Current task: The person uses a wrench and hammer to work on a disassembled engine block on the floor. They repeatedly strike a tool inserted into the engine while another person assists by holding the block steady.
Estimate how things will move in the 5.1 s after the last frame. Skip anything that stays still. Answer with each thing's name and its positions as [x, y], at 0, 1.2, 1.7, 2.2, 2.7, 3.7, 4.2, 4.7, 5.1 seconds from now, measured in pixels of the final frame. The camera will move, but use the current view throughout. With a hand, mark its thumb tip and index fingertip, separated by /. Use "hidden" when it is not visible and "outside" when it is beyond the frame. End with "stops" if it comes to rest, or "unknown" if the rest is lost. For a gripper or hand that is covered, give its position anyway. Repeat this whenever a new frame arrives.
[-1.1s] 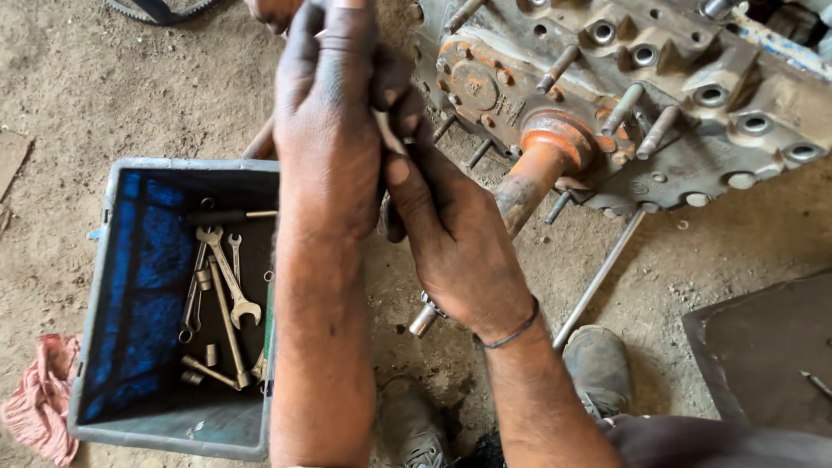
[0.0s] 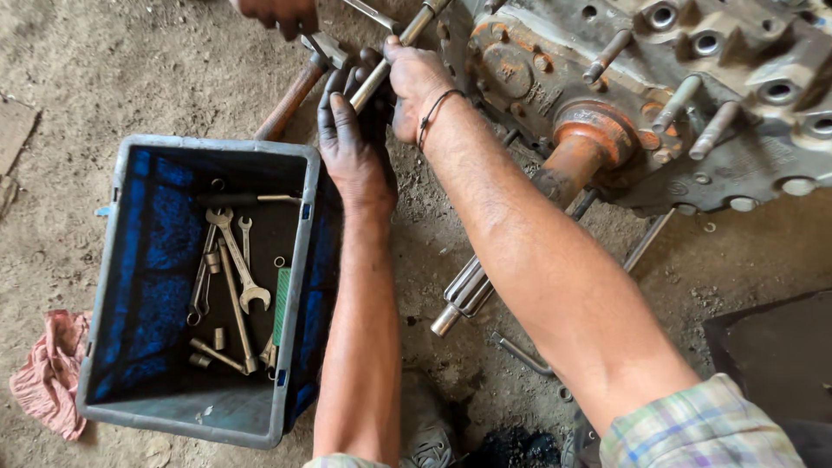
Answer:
L-shaped socket wrench: [390, 60] [384, 58] [378, 44] [390, 51] [397, 34] [384, 58] [380, 53] [385, 48] [393, 55]
left hand: [332, 94]/[339, 63] [313, 87]/[304, 49] outside/[323, 13] outside/[325, 7] [335, 7]/outside [302, 64]/[287, 20] [296, 89]/[299, 41] [287, 56]/[306, 18] [289, 32]/outside
right hand: [385, 27]/[365, 49] [348, 38]/[319, 71] [351, 36]/[326, 57] [353, 49]/[346, 61] [347, 55]/[333, 71] [338, 32]/[316, 67] [346, 33]/[324, 58] [355, 30]/[331, 67] [363, 34]/[343, 65]

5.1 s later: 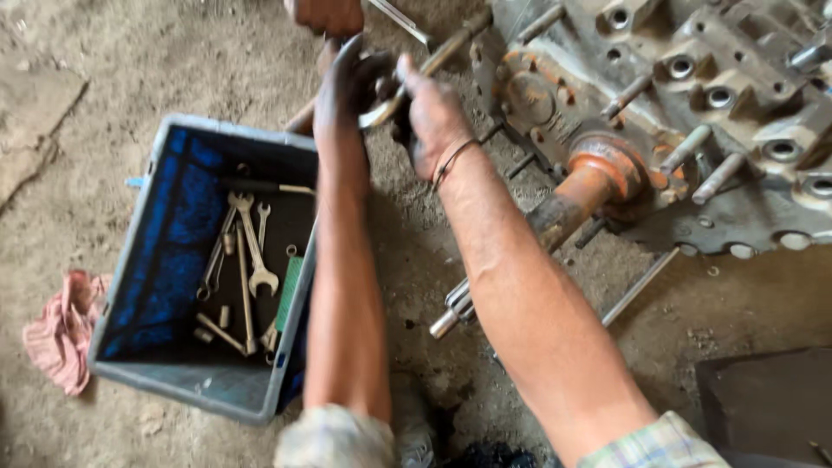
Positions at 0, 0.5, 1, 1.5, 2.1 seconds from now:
left hand: [332, 40]/outside [334, 35]/[361, 31] outside [294, 80]/[290, 36] [298, 54]/[299, 32]

